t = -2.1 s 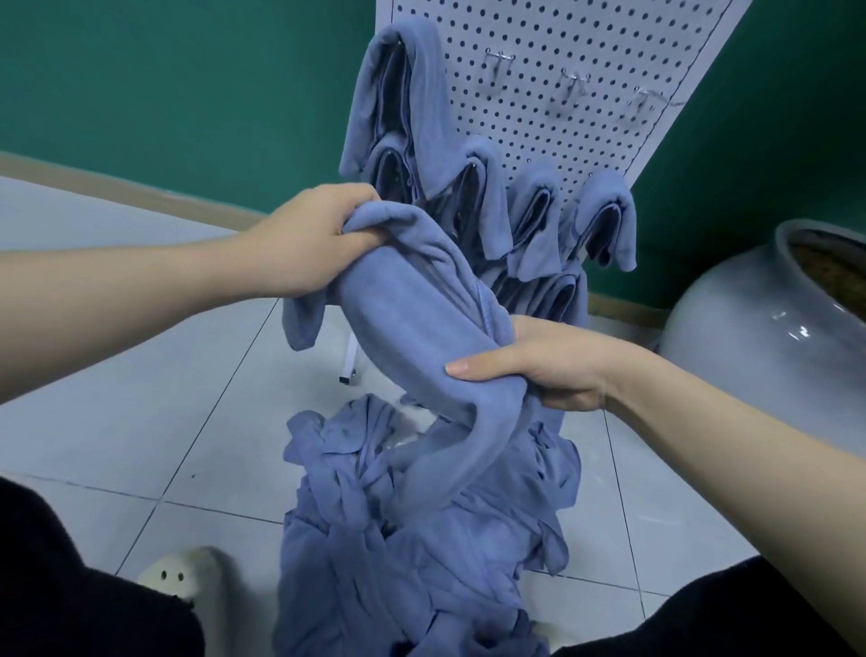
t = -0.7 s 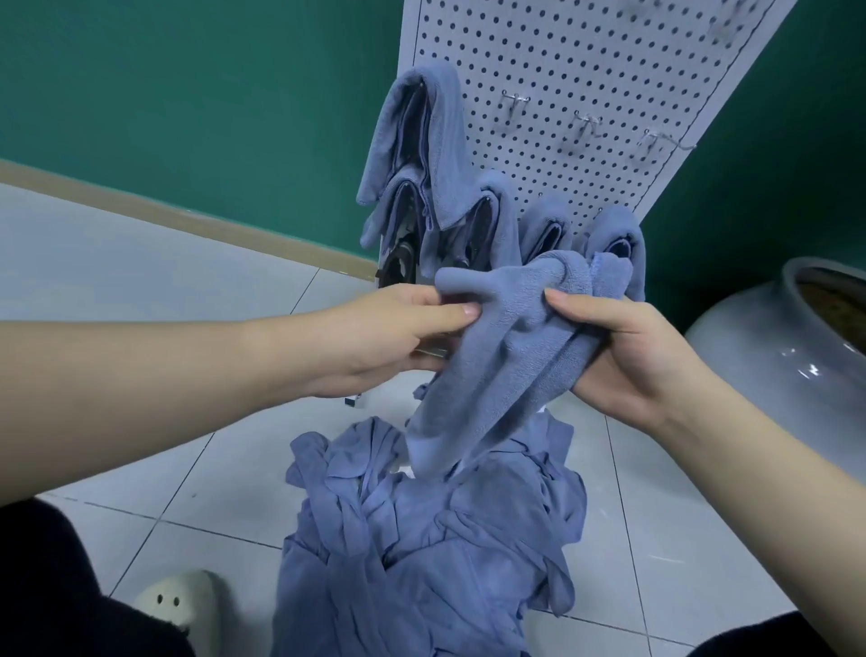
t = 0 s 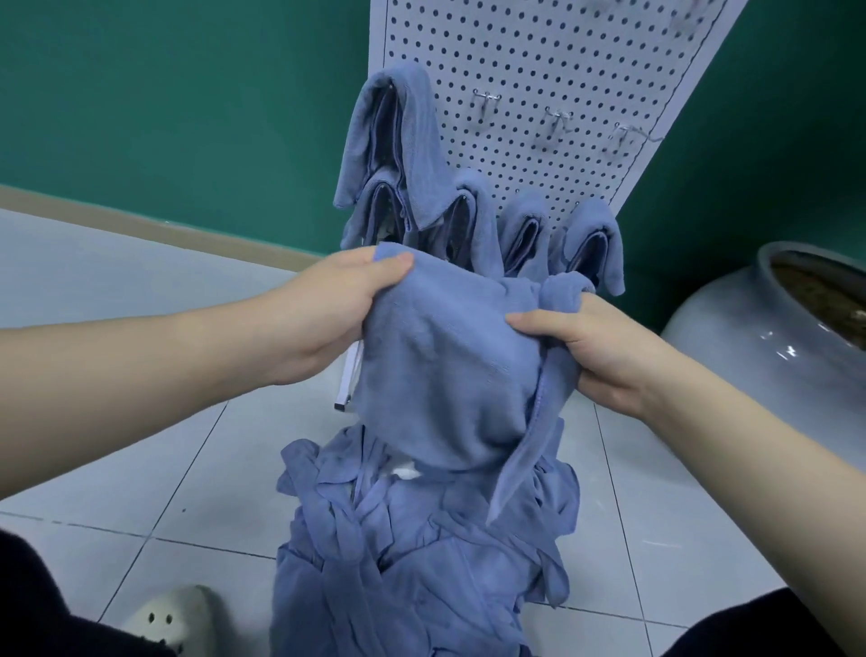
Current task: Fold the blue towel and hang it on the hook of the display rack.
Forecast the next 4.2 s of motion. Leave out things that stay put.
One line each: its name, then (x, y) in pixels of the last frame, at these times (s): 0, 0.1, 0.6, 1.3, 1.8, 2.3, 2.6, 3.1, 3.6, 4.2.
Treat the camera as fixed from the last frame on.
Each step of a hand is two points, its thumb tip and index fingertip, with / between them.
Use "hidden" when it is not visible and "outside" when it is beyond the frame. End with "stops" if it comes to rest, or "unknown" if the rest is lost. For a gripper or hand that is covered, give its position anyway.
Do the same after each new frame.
blue towel: (457, 363) (457, 364) (418, 350) (426, 346) (433, 336) (414, 336) (410, 331) (430, 309) (433, 307) (428, 361)
left hand: (409, 261)/(442, 275) (396, 247)/(424, 269) (330, 233)/(362, 254) (312, 261)/(338, 279) (313, 240)/(334, 259) (299, 227)/(321, 254) (288, 219)/(309, 246) (296, 197)/(314, 232) (306, 225)/(294, 234) (328, 288)/(316, 299)
right hand: (507, 320)/(487, 307) (506, 334)/(494, 319) (563, 317)/(565, 326) (573, 293)/(556, 290) (580, 290)/(557, 283) (554, 290)/(533, 285) (560, 290)/(537, 283) (590, 245)/(566, 255) (587, 251)/(570, 255) (541, 317)/(536, 313)

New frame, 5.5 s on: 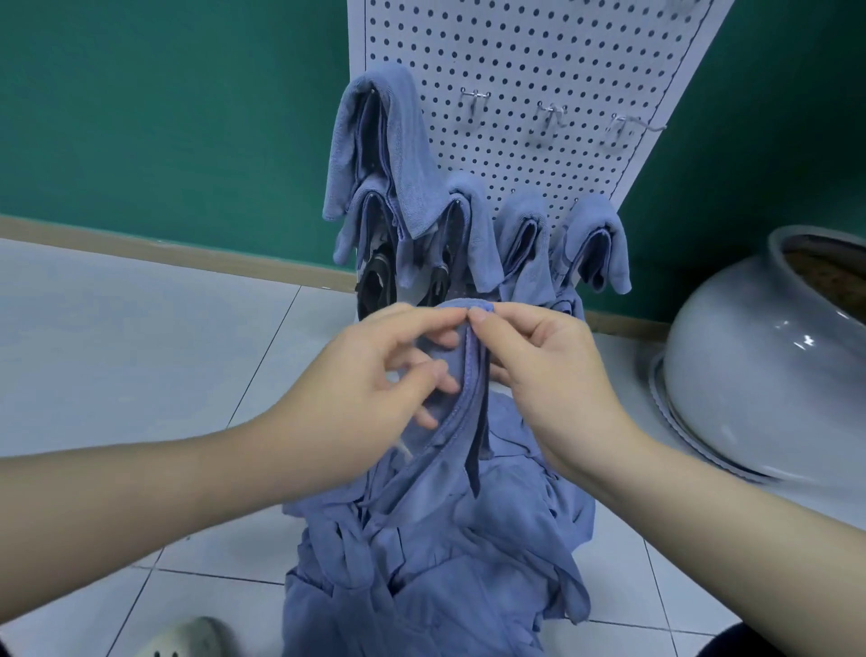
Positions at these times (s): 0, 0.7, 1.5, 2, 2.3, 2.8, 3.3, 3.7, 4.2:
blue towel: (453, 406) (458, 394) (495, 394) (485, 403) (442, 390) (438, 392) (437, 356) (464, 349) (459, 337)
left hand: (429, 364)/(473, 319) (433, 338)/(411, 335) (433, 378)/(409, 376) (427, 336)/(361, 351) (390, 251)/(320, 225) (431, 347)/(422, 321) (444, 305)/(426, 302) (442, 330)/(460, 308) (484, 354)/(483, 346)
right hand: (473, 313)/(448, 319) (540, 271)/(516, 307) (564, 242)/(572, 292) (523, 258)/(523, 324) (522, 289)/(471, 299) (497, 296)/(475, 325) (494, 275)/(467, 324) (501, 265)/(475, 319) (488, 268)/(464, 263)

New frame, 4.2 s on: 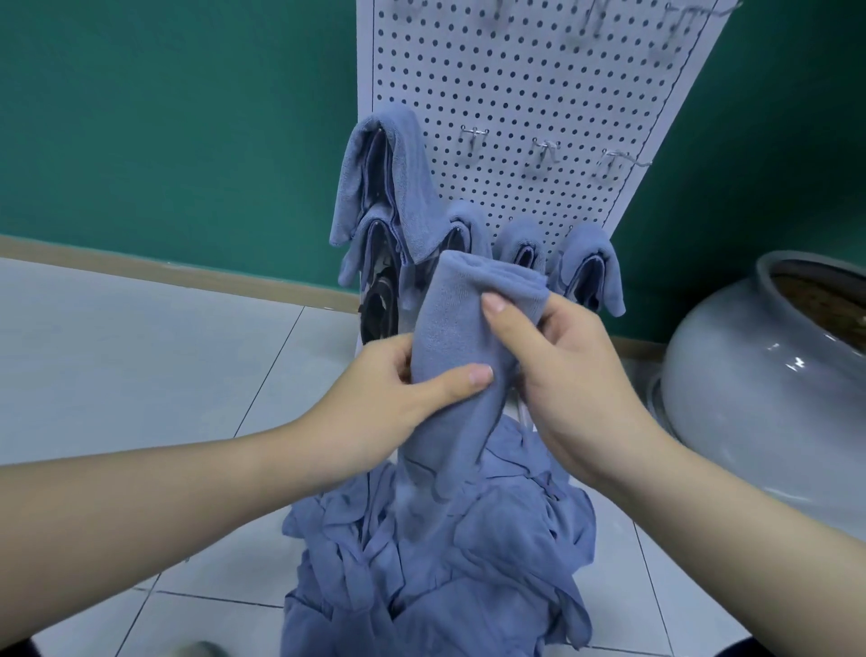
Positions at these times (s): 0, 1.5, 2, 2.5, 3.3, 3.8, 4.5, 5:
blue towel: (460, 359) (490, 383) (409, 382) (446, 389) (467, 381) (514, 217) (468, 146) (471, 166)
left hand: (484, 375)/(482, 368) (484, 415)/(493, 390) (438, 329)/(447, 329) (446, 357)/(436, 330) (443, 385)/(457, 361) (467, 208)/(502, 186) (433, 144)/(442, 157) (470, 194)/(475, 178)
right hand: (487, 296)/(464, 291) (583, 260)/(542, 264) (496, 383)/(502, 271) (513, 357)/(479, 337) (490, 364)/(501, 388) (561, 231)/(532, 196) (503, 155)/(491, 134) (481, 202)/(475, 179)

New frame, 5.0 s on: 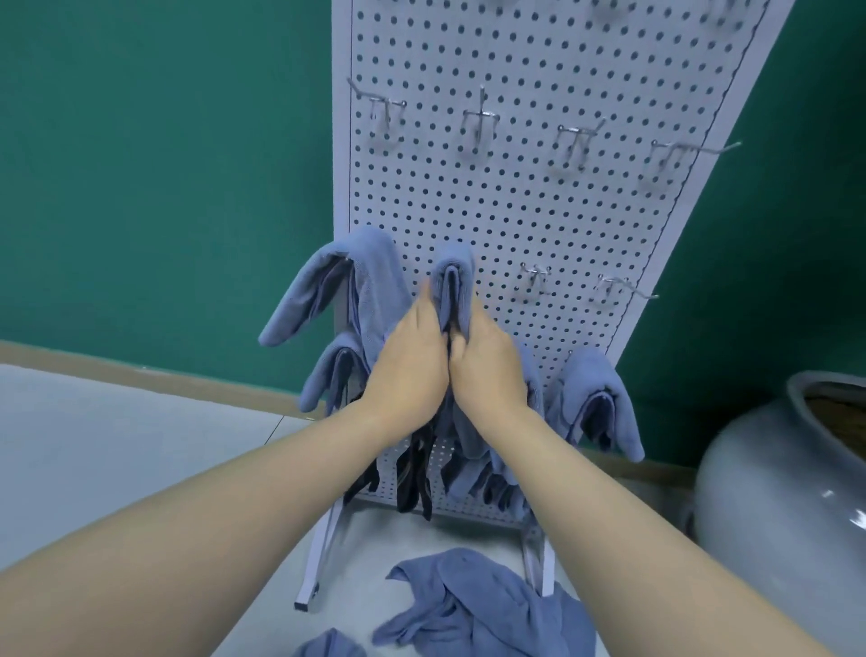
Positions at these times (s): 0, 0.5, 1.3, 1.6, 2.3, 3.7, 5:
blue towel: (453, 291) (446, 311) stops
left hand: (451, 323)/(458, 304) (392, 407)/(393, 358) outside outside outside (248, 549)/(282, 531) outside
right hand: (464, 330)/(459, 304) (473, 421)/(496, 352) outside outside outside (542, 504)/(539, 533) outside

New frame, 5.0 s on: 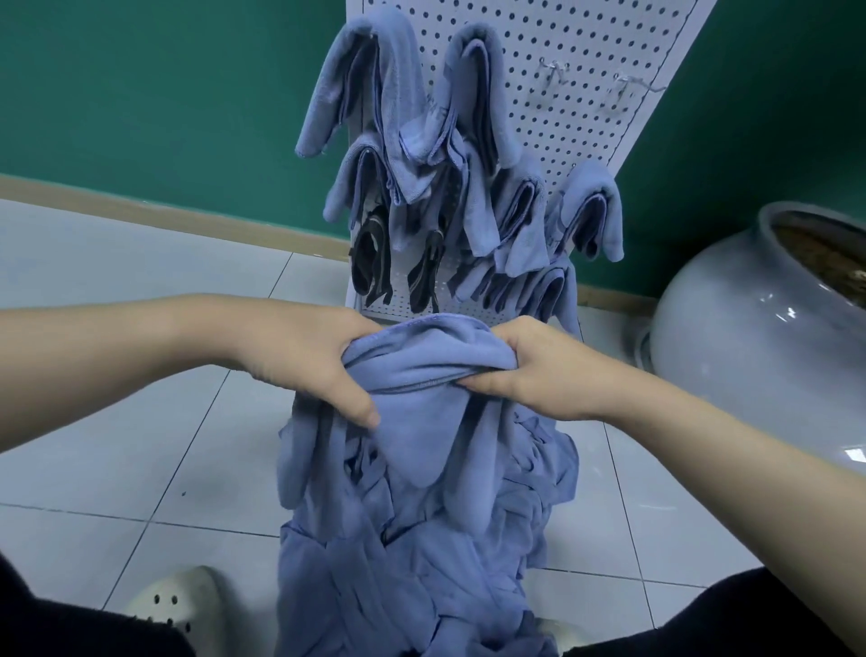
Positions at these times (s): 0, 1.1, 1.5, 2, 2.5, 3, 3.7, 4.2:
blue towel: (422, 393) (445, 362) (477, 326) (448, 346) (444, 306) (436, 292) (451, 279) (459, 295)
left hand: (367, 421)/(391, 398) (404, 302)/(389, 303) (421, 323)/(390, 354) (432, 294)/(450, 305) (343, 197)/(363, 209) (312, 180)/(332, 192) (317, 179)/(334, 201) (320, 212)/(277, 192)
right hand: (457, 380)/(482, 389) (460, 319)/(446, 307) (506, 269)/(487, 262) (496, 267)/(462, 274) (555, 238)/(526, 259) (591, 215)/(562, 233) (620, 198)/(607, 224) (601, 215)/(607, 241)

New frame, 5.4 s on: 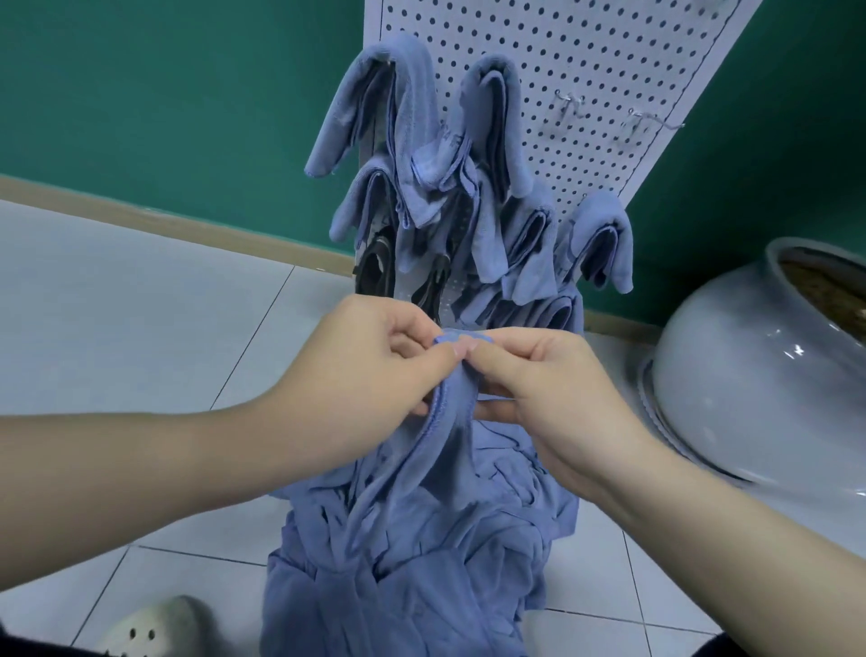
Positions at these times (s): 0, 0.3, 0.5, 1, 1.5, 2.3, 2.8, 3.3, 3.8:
blue towel: (433, 427) (428, 442) (427, 434) (451, 423) (485, 347) (456, 353) (427, 345) (504, 283) (491, 346)
left hand: (458, 341)/(446, 364) (426, 350)/(466, 363) (449, 352)/(446, 345) (425, 379)/(420, 375) (427, 255)/(424, 272) (448, 318)/(442, 305) (434, 286)/(405, 283) (440, 286)/(512, 247) (520, 335)/(461, 262)
right hand: (469, 344)/(444, 352) (468, 334)/(439, 345) (458, 350)/(434, 343) (527, 293)/(492, 304) (574, 245)/(564, 283) (509, 294)/(483, 298) (504, 303)/(467, 311) (557, 258)/(510, 298) (492, 294)/(484, 295)

